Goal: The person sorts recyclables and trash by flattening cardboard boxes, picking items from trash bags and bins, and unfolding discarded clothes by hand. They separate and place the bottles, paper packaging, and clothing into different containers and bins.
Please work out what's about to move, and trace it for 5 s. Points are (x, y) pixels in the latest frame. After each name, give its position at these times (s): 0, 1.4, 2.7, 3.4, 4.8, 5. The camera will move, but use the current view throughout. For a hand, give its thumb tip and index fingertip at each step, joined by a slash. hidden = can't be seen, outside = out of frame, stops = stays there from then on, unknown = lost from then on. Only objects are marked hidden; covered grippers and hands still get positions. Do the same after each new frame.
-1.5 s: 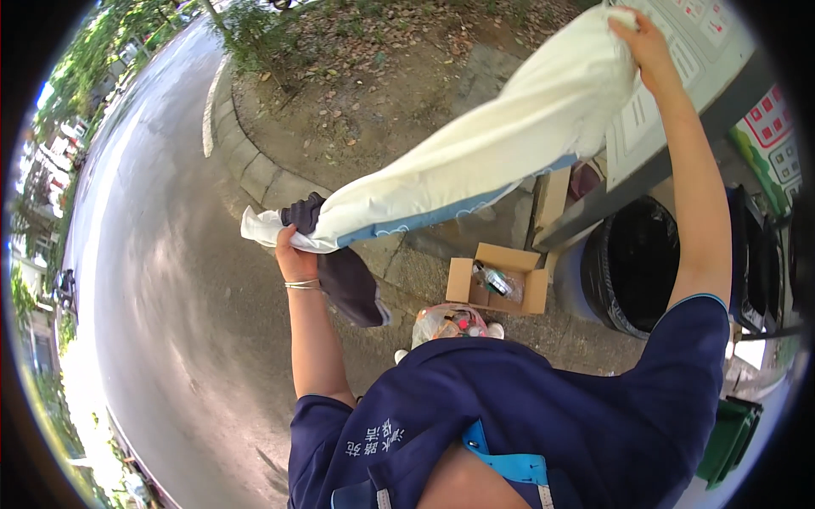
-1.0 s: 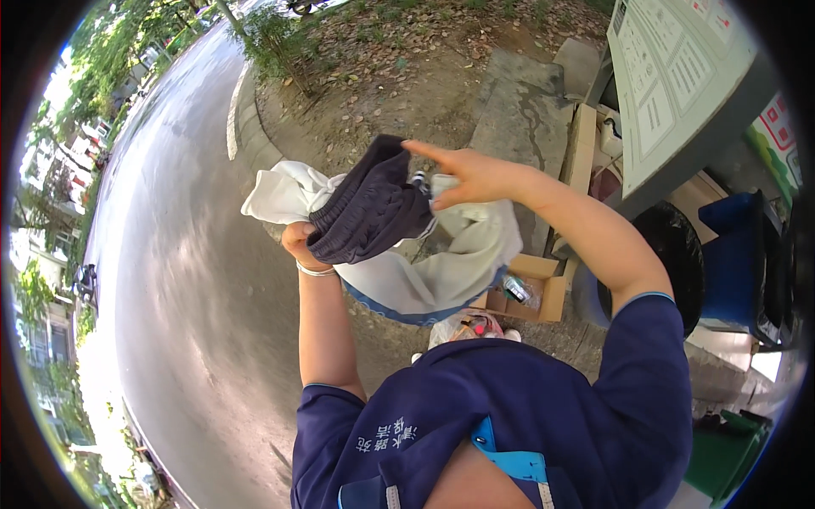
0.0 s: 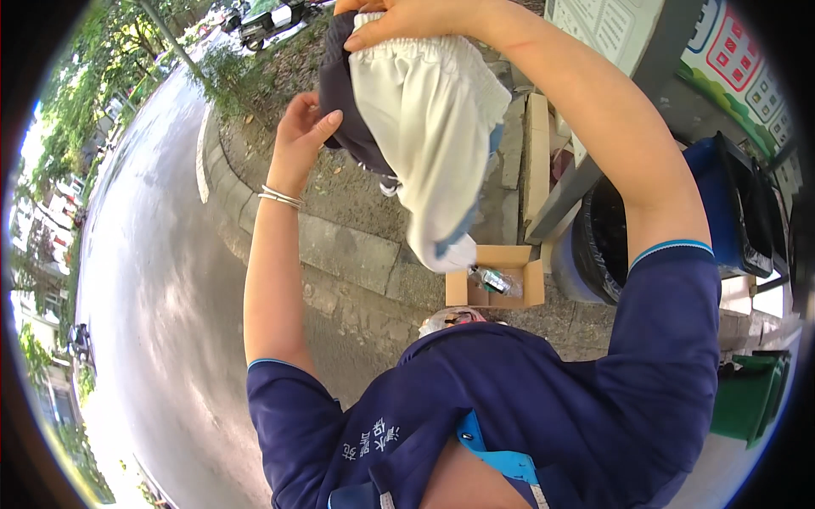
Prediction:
white pants with blue side stripe: (430, 140) (493, 120) (381, 122) (345, 108) (380, 124) (390, 127)
dark shorts with white trim: (344, 108) (331, 122) (247, 203) (245, 216) (285, 238) (283, 245)
left hand: (344, 113)/(338, 95) (218, 67)/(192, 56) (212, 64)/(196, 63) (180, 92)/(167, 101) (221, 99)/(222, 95) (224, 110)/(225, 102)
right hand: (353, 49)/(342, 33) outside outside outside outside outside

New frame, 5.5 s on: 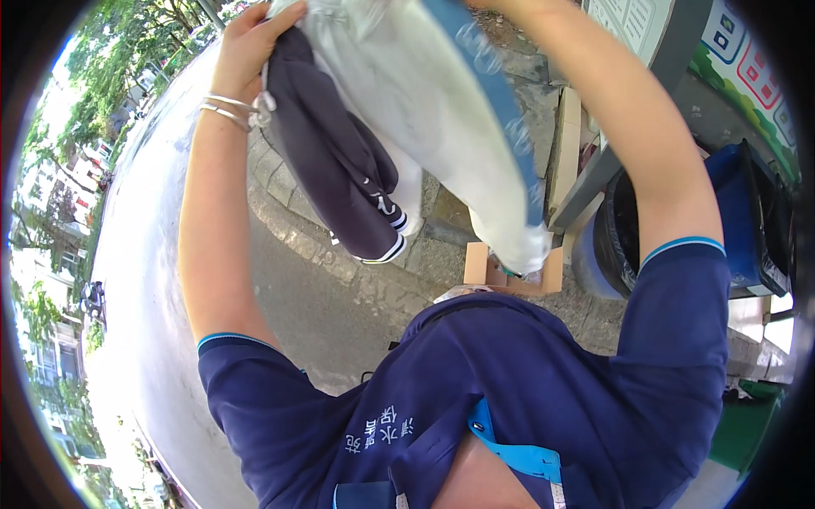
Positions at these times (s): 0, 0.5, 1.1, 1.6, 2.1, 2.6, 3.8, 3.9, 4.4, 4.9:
white pants with blue side stripe: (452, 121) (460, 109) (461, 134) (521, 100) (527, 99) (473, 157) (397, 195) (406, 228) (424, 261) (441, 368)
dark shorts with white trim: (334, 153) (355, 153) (384, 131) (407, 115) (403, 65) (422, 117) (366, 257) (369, 291) (405, 310) (465, 371)
left hand: (299, 7)/(296, 9) (270, 3)/(262, 17) outside (345, 59)/(341, 50) (293, 7)/(285, 5) (317, 24)/outside (365, 169)/(364, 147) (381, 186)/(386, 170) (428, 306)/(429, 292) (439, 366)/(446, 370)
right hand: outside outside (377, 22)/outside outside outside (434, 38)/(434, 0) (472, 208)/(459, 143) (451, 235)/(432, 162) (442, 272)/(448, 252) (511, 268)/(530, 254)

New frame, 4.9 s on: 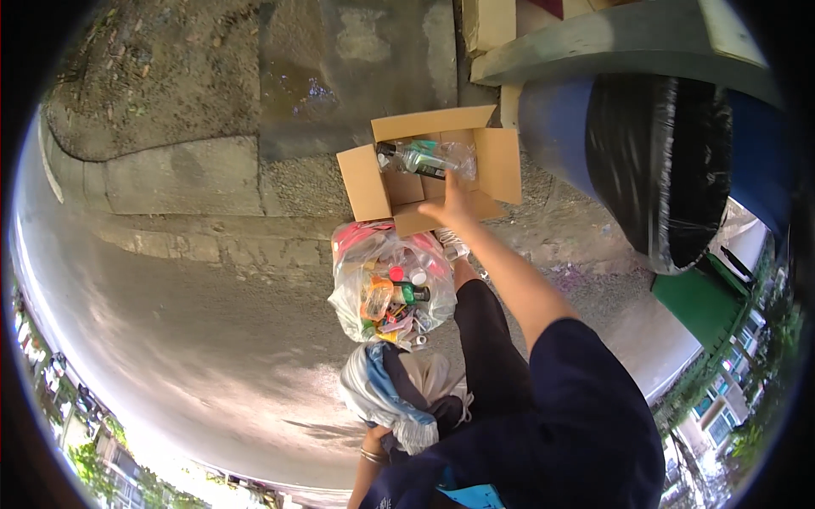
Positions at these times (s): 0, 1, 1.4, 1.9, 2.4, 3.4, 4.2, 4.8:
white pants with blue side stripe: (382, 394) (384, 399) (389, 326) (455, 190) stops
dark shorts with white trim: (414, 392) (407, 393) (413, 301) (421, 175) stops
clear plastic bottle and black-labeled glass bottle bunch: (428, 159) (415, 167) (489, 205) (549, 310) (557, 348) (580, 406) (632, 371) (755, 339)
left hand: (384, 424)/(391, 408) (388, 424)/(395, 415) (373, 353)/(357, 321) (404, 222)/(394, 199) (380, 342)/(372, 327) (447, 386)/(438, 384) (700, 277)/(698, 270) unknown
right hand: (422, 207)/(448, 168) (442, 181)/(426, 156) (491, 241)/(504, 202) (543, 344)/(561, 316) (543, 369)/(552, 356) (561, 419)/(568, 409) (611, 385)/(611, 379) (737, 349)/(745, 339)

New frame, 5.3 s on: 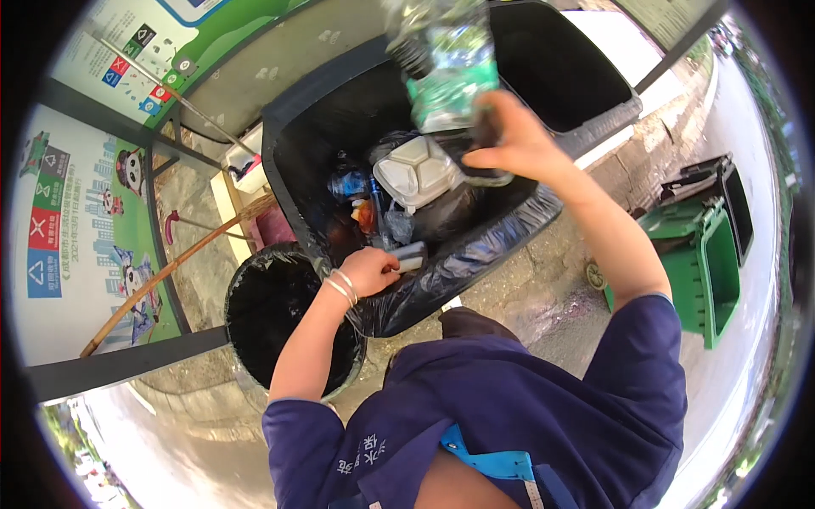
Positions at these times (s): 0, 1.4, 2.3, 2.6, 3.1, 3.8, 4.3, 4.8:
clear plastic bottle and black-labeled glass bottle bunch: (448, 70) (373, 203) (373, 203) (373, 203) (373, 203) hidden hidden hidden
round bin with black liner: (290, 321) (290, 321) (290, 321) (290, 321) (290, 321) (299, 325) (306, 321) (312, 335)
left hand: (393, 274)/(394, 266) (379, 255)/(375, 254) (351, 415)/(343, 412) (383, 461)/(379, 459) (360, 440)/(356, 438) (331, 403)/(316, 397) (345, 396)/(338, 383) (343, 413)/(340, 404)
right hand: (470, 158)/(476, 108) (589, 138)/(588, 145) (508, 294)/(512, 303) (434, 301)/(435, 309) (471, 335)/(475, 335) (372, 334)/(376, 341) (389, 339)/(388, 334) (373, 362)/(370, 359)

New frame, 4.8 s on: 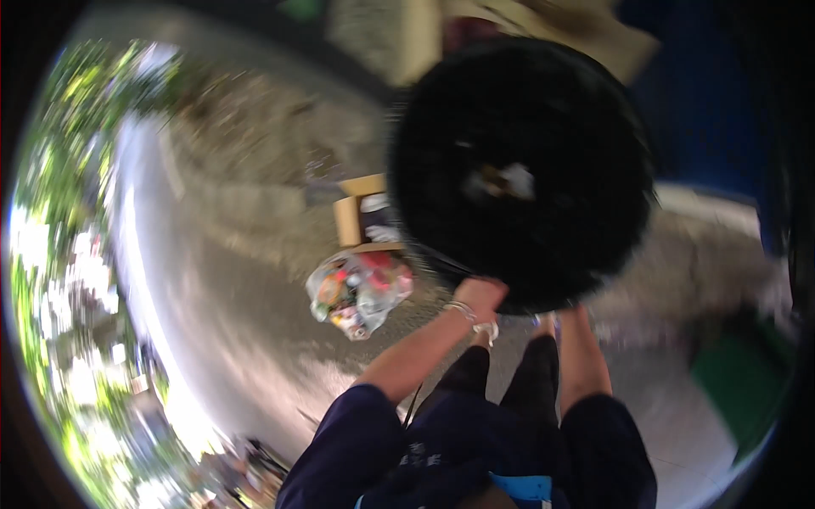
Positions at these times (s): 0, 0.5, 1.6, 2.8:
round bin with black liner: (520, 176) (523, 142) (526, 155) (540, 126)
left hand: (492, 310)/(495, 294) (495, 266)/(506, 244) (493, 286)/(507, 263) (509, 239)/(515, 215)
right hand: (558, 262)/(553, 255) (553, 231)/(548, 227) (577, 227)/(571, 227) (583, 223)/(568, 212)

